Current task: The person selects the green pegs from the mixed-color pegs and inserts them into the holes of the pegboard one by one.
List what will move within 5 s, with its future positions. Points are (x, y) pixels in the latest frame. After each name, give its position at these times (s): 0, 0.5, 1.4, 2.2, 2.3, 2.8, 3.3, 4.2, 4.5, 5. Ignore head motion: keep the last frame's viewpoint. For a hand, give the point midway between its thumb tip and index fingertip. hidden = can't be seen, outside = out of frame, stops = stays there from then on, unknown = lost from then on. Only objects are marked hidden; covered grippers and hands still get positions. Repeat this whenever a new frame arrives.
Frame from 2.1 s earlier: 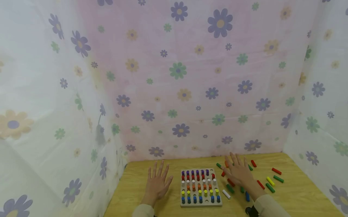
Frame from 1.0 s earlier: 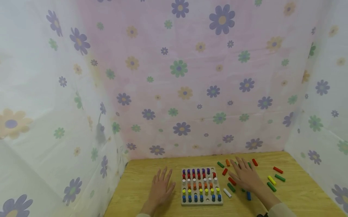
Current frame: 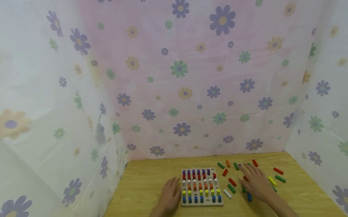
right hand: (235, 173) (240, 174) (259, 174) (280, 178) (281, 178) (281, 178) (280, 180) (277, 183) (278, 184) (278, 179)

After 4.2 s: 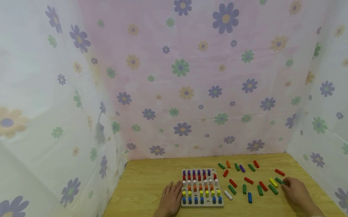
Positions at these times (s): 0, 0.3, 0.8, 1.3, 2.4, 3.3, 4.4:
green cylindrical peg: (279, 181) (280, 182) (281, 177) (271, 174) (249, 171) (235, 169) (220, 169)
right hand: (278, 185) (279, 186) (280, 181) (270, 177) (245, 175) (233, 170) (216, 169)

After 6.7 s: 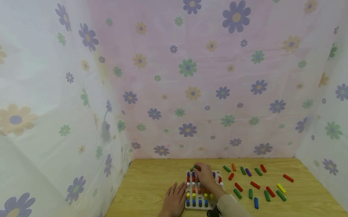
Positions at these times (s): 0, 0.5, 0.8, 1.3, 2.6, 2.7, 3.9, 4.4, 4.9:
right hand: (189, 167) (187, 168) (187, 169) (185, 169) (187, 169) (188, 169) (209, 172) (222, 172) (235, 171)

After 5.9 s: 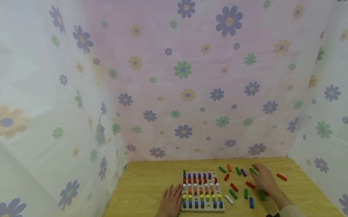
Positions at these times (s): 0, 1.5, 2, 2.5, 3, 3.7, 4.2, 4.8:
green cylindrical peg: (253, 171) (253, 171) (252, 171) (253, 170) (249, 166) (239, 165) (232, 164) (221, 168)
right hand: (248, 169) (251, 174) (251, 175) (252, 173) (247, 169) (236, 167) (229, 166) (218, 169)

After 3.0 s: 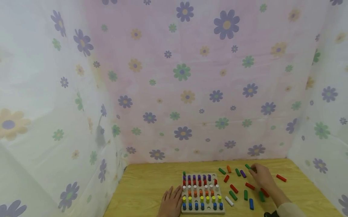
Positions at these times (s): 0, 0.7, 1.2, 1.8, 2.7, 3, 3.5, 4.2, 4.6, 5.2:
green cylindrical peg: (249, 167) (238, 166) (231, 165) (221, 169) (207, 175) (202, 176) (196, 173) (193, 170) (193, 172) (193, 173)
right hand: (246, 170) (236, 168) (229, 167) (217, 170) (203, 175) (198, 177) (192, 173) (187, 171) stops

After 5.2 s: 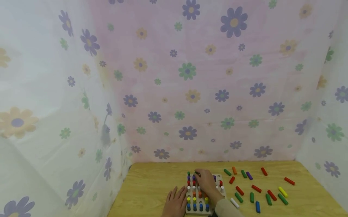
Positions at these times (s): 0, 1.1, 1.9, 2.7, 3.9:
right hand: (191, 172) (189, 173) (190, 172) (200, 173) (241, 183)

